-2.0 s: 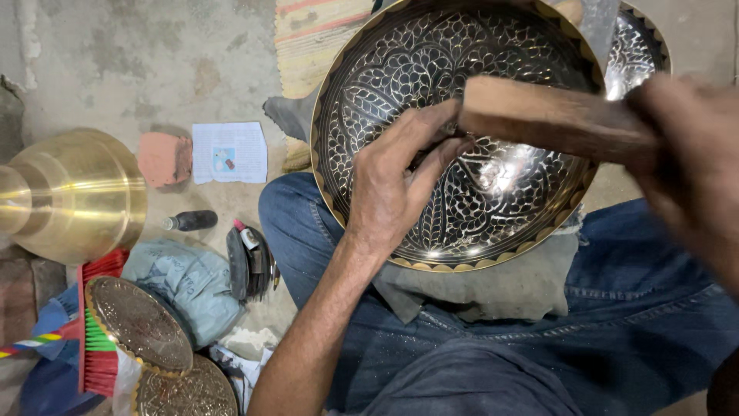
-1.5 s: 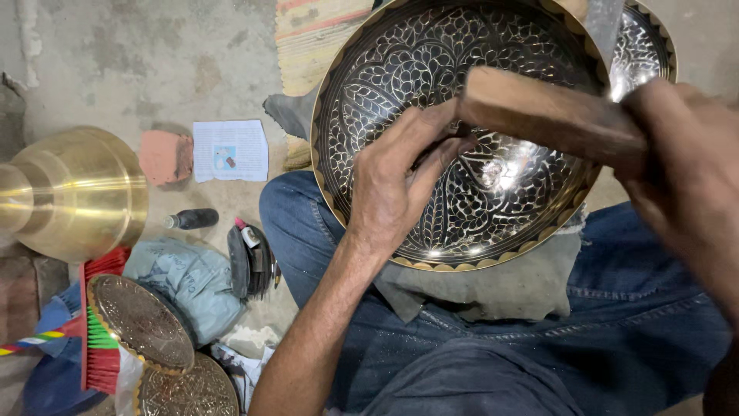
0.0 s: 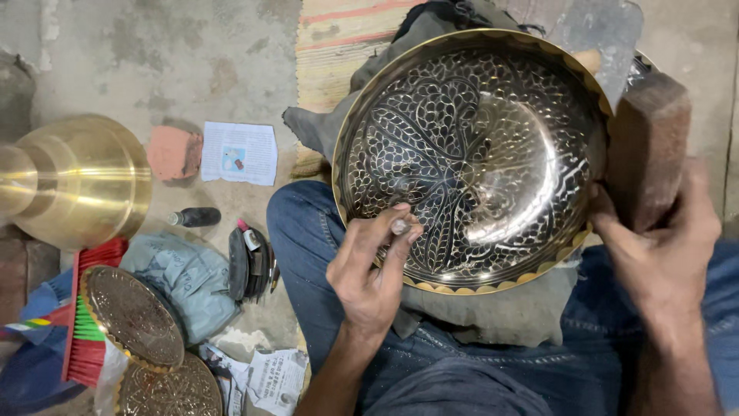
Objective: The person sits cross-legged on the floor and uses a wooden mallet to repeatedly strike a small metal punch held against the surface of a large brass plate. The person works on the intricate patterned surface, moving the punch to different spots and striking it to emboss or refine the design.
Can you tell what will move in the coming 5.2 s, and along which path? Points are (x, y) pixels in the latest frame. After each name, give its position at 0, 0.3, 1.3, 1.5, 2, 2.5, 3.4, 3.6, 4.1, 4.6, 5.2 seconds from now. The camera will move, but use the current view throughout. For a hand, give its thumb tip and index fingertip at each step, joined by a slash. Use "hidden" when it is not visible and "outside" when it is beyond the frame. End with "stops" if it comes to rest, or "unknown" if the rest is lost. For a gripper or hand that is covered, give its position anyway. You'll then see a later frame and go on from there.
wooden block mallet: (649, 153) (660, 151) (655, 185) (646, 198) (560, 111) (555, 78) (544, 103) (546, 53) (533, 96) (544, 110) (544, 108)
small metal punch: (400, 228) (419, 219) (471, 137) (470, 130) (461, 141) (460, 140) (459, 143) (461, 142) (459, 146) (463, 144) (465, 148)
large engraved brass plate: (472, 162) (479, 155) (498, 164) stops
left hand: (411, 230)/(398, 209) (428, 217)/(413, 203) (478, 159)/(468, 125) (474, 155)/(463, 120) (461, 162)/(451, 130) (460, 162)/(452, 132) (460, 160)/(451, 127) (460, 162)/(452, 128) (458, 163)/(451, 127) (460, 163)/(454, 129) (466, 163)/(458, 127)
right hand: (594, 199)/(645, 178) (597, 196)/(646, 159) (612, 236)/(651, 248) (622, 244)/(657, 219) (628, 147)/(640, 79) (601, 96)/(613, 52) (593, 110)/(594, 73) (600, 118)/(598, 80) (624, 134)/(620, 91) (603, 131)/(599, 87) (615, 129)/(608, 85)

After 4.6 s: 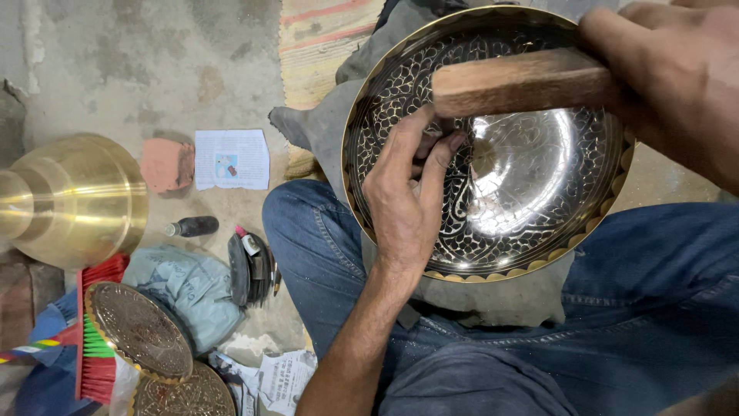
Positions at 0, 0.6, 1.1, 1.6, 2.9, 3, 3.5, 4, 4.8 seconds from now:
wooden block mallet: (525, 83) (526, 82) (533, 54) (528, 102) (584, 166) (587, 171) (588, 172) (618, 155) (542, 111)
small metal punch: (446, 125) (448, 128) (450, 125) (445, 136) (496, 141) (496, 139) (495, 141) (499, 143) (448, 135)
left hand: (444, 144)/(435, 110) (450, 143)/(439, 107) (448, 143)/(438, 107) (447, 147)/(439, 110) (487, 164)/(504, 125) (488, 164)/(504, 124) (484, 164)/(501, 120) (482, 166)/(501, 125) (445, 155)/(438, 119)
right hand: (587, 99)/(578, 54) (598, 95)/(587, 52) (572, 109)/(573, 55) (593, 126)/(596, 74) (624, 231)/(642, 172) (626, 228)/(654, 163) (629, 232)/(652, 174) (629, 242)/(658, 164) (607, 136)/(613, 88)

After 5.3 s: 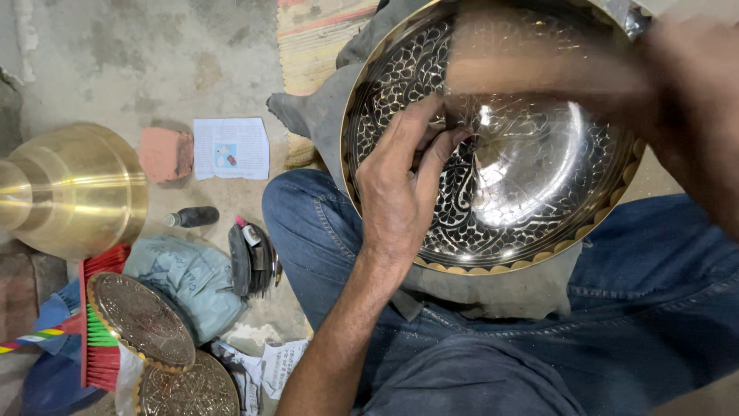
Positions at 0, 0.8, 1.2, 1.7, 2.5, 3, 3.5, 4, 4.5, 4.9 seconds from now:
wooden block mallet: (548, 67) (563, 77) (545, 100) (552, 92) (550, 105) (551, 104) (559, 95) (566, 88) (557, 96) (540, 115)
right hand: (621, 102)/(628, 66) (595, 131)/(616, 72) (614, 136)/(627, 95) (610, 130)/(626, 86) (618, 145)/(627, 94) (608, 149)/(616, 96) (617, 151)/(619, 118) (605, 162)/(626, 101) (605, 152)/(618, 107) (613, 168)/(630, 123)

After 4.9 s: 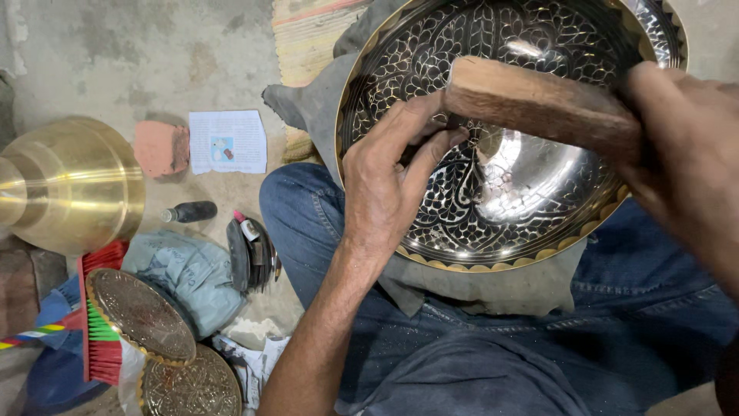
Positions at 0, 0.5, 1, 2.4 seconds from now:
wooden block mallet: (545, 106) (550, 110) (592, 70) (557, 121)
right hand: (620, 161)/(639, 114) (615, 159)/(623, 113) (604, 139)/(622, 103) (600, 177)/(626, 126)

